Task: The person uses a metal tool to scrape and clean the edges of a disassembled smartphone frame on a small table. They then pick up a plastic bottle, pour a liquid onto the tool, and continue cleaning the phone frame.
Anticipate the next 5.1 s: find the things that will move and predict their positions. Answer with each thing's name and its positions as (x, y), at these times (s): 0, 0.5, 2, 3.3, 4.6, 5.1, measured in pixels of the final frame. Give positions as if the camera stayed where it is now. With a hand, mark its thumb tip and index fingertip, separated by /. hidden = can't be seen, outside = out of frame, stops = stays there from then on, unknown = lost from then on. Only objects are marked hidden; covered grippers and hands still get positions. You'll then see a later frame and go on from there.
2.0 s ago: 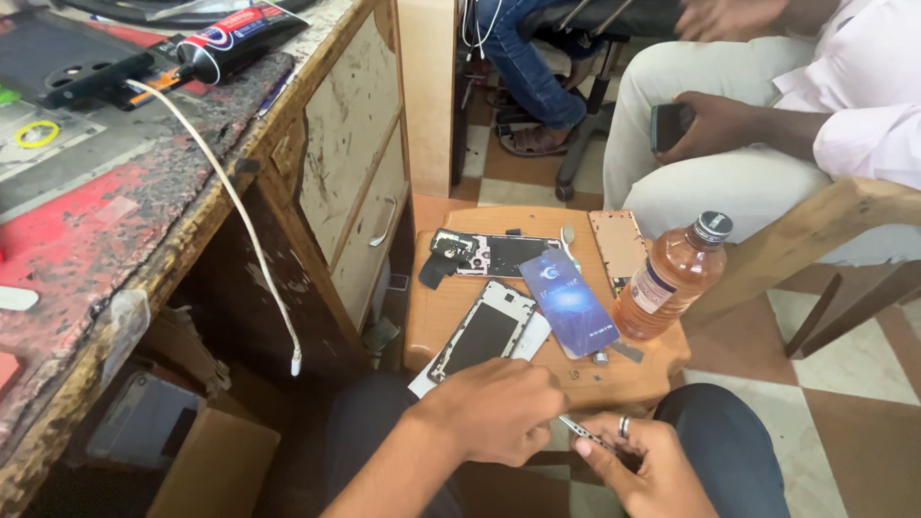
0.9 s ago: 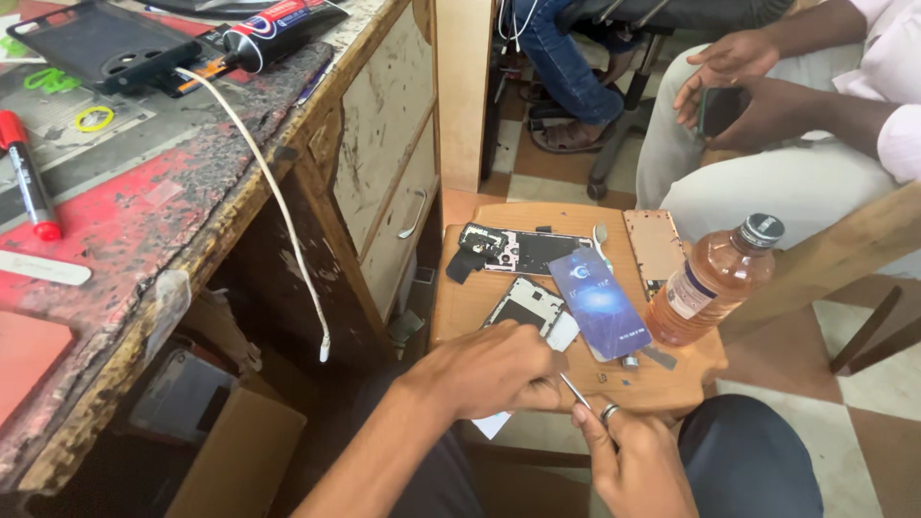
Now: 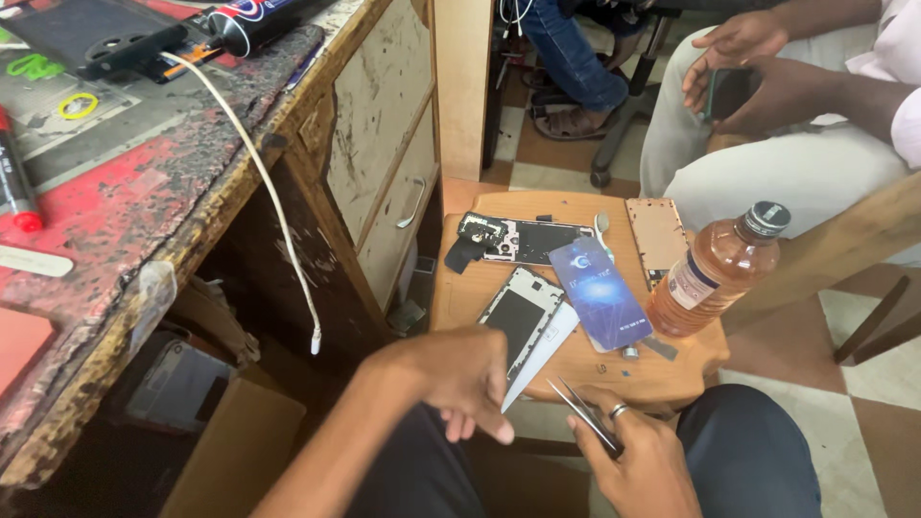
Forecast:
metal tweezers: (587, 417) (578, 402) (534, 407) (615, 403) (531, 408) (531, 414)
left hand: (500, 436)/(472, 424) (503, 475)/(484, 431) (484, 379)/(508, 353) (517, 474)/(511, 447) (463, 383)/(517, 328) (464, 390)/(517, 328)
right hand: (573, 420)/(586, 385) (564, 407)/(571, 383) (536, 418)/(557, 435) (605, 409)/(604, 361) (557, 441)/(523, 395) (535, 428)/(521, 395)

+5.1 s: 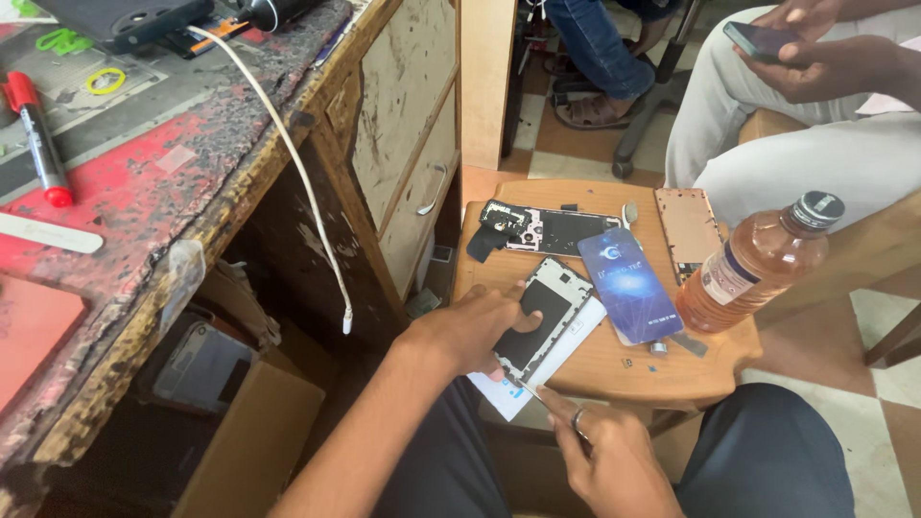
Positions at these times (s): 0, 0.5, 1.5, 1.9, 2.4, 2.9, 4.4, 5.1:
metal tweezers: (553, 407) (560, 416) (604, 434) (611, 439) (609, 425) (592, 405) (603, 401) (627, 404)
white paper sheet with blue print: (541, 354) (541, 354) (567, 350) (575, 343) (573, 343) (573, 343) (571, 348) (562, 353)
left hand: (487, 381)/(542, 320) (489, 383)/(543, 321) (545, 395)/(533, 348) (561, 394)/(542, 349) (564, 394)/(559, 318) (559, 396)/(559, 316) (544, 392)/(566, 317) (528, 382)/(564, 326)
right hand: (557, 421)/(543, 388) (566, 436)/(544, 384) (598, 436)/(595, 383) (601, 436)/(598, 396) (604, 435)/(598, 391) (603, 438)/(606, 441) (610, 409)/(589, 402) (620, 415)/(622, 393)

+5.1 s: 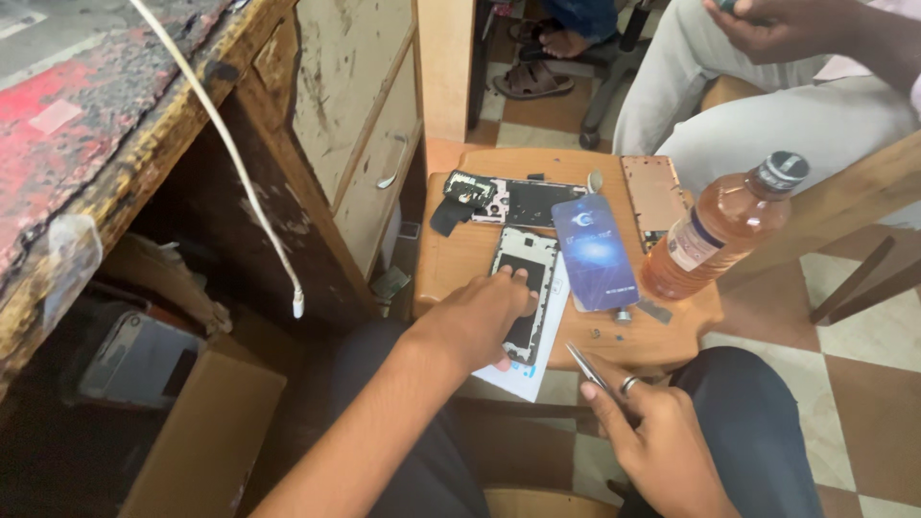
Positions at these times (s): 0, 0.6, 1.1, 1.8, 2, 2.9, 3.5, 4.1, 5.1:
metal tweezers: (594, 378) (569, 398) (542, 376) (548, 384) (567, 383) (547, 380) (545, 379) (544, 379) (568, 395)
right hand: (587, 390)/(590, 368) (552, 399)/(550, 365) (567, 407)/(575, 414) (549, 397)/(580, 427) (561, 394)/(560, 368) (555, 395)/(583, 414) (552, 392)/(584, 415) (545, 388)/(529, 391) (549, 405)/(554, 381)

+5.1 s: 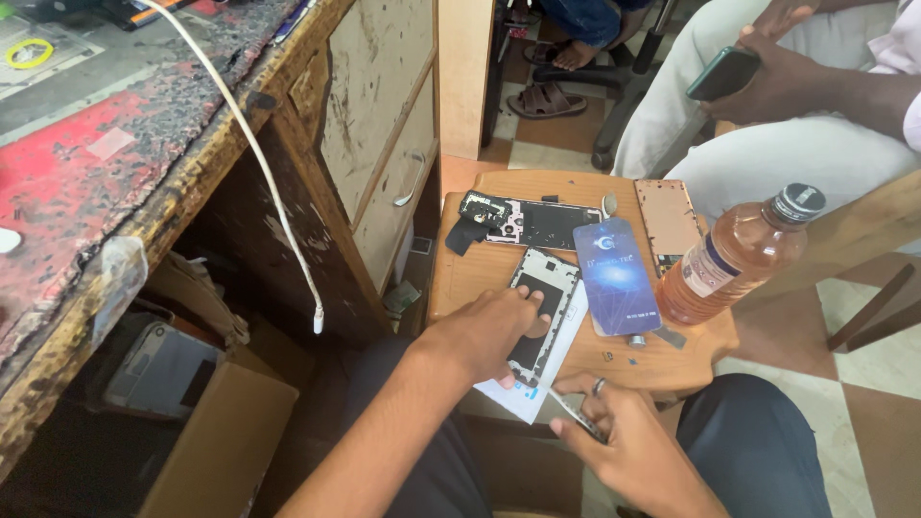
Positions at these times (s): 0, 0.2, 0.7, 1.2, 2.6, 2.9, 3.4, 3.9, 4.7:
metal tweezers: (577, 416) (593, 400) (586, 408) (579, 408) (581, 414) (593, 418) (598, 396) (625, 415) (610, 401)
white and black smartphone frame: (535, 315) (534, 317) (536, 317) (534, 318) (535, 317) (537, 318) (551, 298) stops
left hand: (499, 387)/(544, 326) (498, 388)/(544, 327) (498, 387)/(545, 329) (498, 383)/(545, 326) (500, 386)/(547, 327) (502, 387)/(549, 326) (566, 373)/(558, 377) (503, 308)/(503, 319) (479, 320)/(485, 314)
right hand: (558, 425)/(564, 401) (586, 416)/(600, 405) (582, 417)/(571, 391) (592, 425)/(573, 391) (585, 430)/(564, 391) (586, 418)/(587, 385) (617, 419)/(592, 394) (641, 437)/(633, 420) (624, 419)/(616, 400)

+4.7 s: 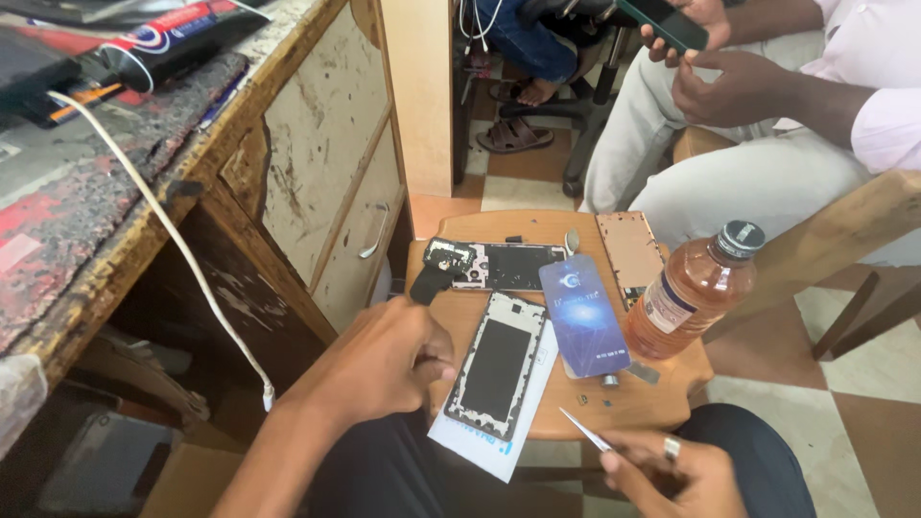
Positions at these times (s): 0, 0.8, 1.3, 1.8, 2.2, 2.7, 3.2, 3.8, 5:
metal tweezers: (594, 439) (562, 422) (550, 407) (551, 421) (560, 422) (549, 405) stops
white paper sheet with blue print: (505, 400) (522, 396) stops
left hand: (443, 374)/(449, 367) (490, 443)/(517, 354) (498, 444)/(524, 355) stops
right hand: (610, 457)/(601, 437) (569, 443)/(558, 399) (555, 440)/(562, 441) (552, 438)/(555, 425) (559, 429)/(555, 403) (557, 422)/(557, 427) (556, 421)/(556, 408) (558, 438)/(544, 394) (553, 430)/(545, 387)

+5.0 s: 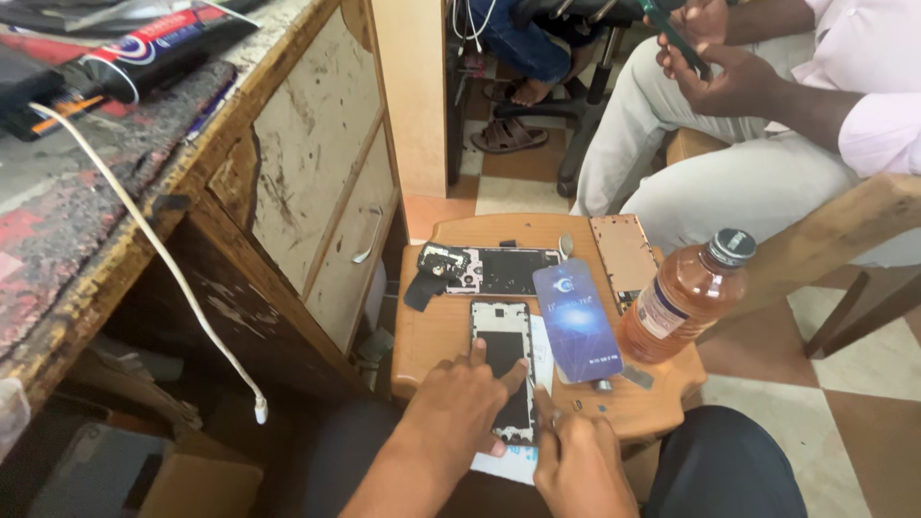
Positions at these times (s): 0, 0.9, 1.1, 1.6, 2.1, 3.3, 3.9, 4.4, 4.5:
left hand: (491, 454)/(520, 357) (494, 456)/(520, 355) (496, 453)/(521, 355) (497, 458)/(521, 361) (505, 454)/(522, 358) (518, 434)/(521, 355) stops
right hand: (549, 432)/(540, 389) (552, 437)/(539, 390) (552, 432)/(541, 388) (547, 436)/(534, 396) (547, 413)/(554, 413) (548, 439)/(536, 384) stops

